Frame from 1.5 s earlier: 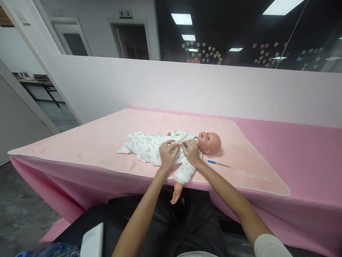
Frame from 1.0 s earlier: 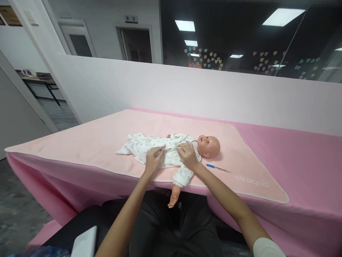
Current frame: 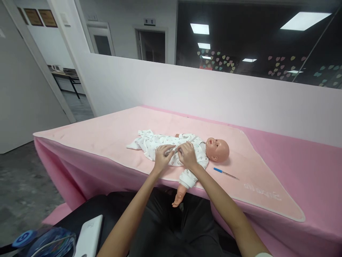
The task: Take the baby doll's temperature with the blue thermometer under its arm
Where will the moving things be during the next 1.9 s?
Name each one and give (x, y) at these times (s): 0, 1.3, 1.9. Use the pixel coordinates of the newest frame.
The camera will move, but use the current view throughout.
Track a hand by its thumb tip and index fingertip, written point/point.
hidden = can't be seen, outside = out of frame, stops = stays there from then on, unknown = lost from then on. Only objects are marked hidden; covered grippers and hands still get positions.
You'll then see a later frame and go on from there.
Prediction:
left hand: (174, 150)/(176, 148) (171, 152)/(175, 152) (159, 150)/(159, 154)

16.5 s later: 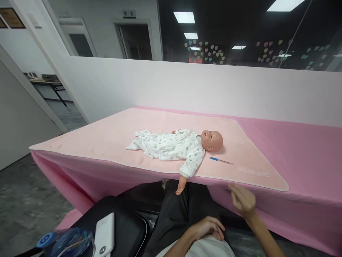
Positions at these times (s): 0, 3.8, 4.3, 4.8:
right hand: (233, 192)/(226, 187) (232, 167)/(231, 168) stops

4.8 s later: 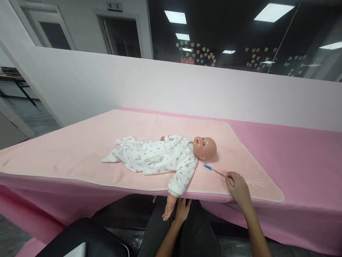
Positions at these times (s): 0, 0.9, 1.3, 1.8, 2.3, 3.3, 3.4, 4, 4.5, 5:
blue-tipped thermometer: (216, 171) (218, 171) (230, 175) (227, 174) (228, 175) (212, 176) (213, 173) (208, 178) (212, 180) (212, 187)
left hand: (189, 199)/(186, 195) (189, 205)/(187, 196) (194, 218)/(187, 205) (193, 220)/(186, 207) outside/(230, 253) (184, 150)/(187, 147) stops
right hand: (228, 177)/(226, 177) (229, 175)/(228, 175) (234, 167)/(234, 168) (230, 165)/(229, 166) (226, 172)/(228, 174) (249, 145)/(239, 160) (246, 148)/(236, 164) (209, 173)/(211, 180) (214, 171)/(220, 173) (218, 173)/(225, 176)

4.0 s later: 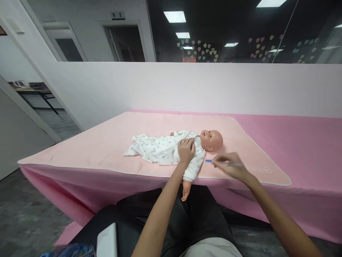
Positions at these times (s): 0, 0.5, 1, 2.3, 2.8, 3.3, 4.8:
blue-tipped thermometer: (215, 162) (219, 163) (219, 169) (215, 153) (214, 155) (214, 157) (218, 159)
right hand: (216, 156)/(218, 162) (220, 154)/(225, 156) (223, 155)/(230, 158) (212, 157)/(212, 157) unknown

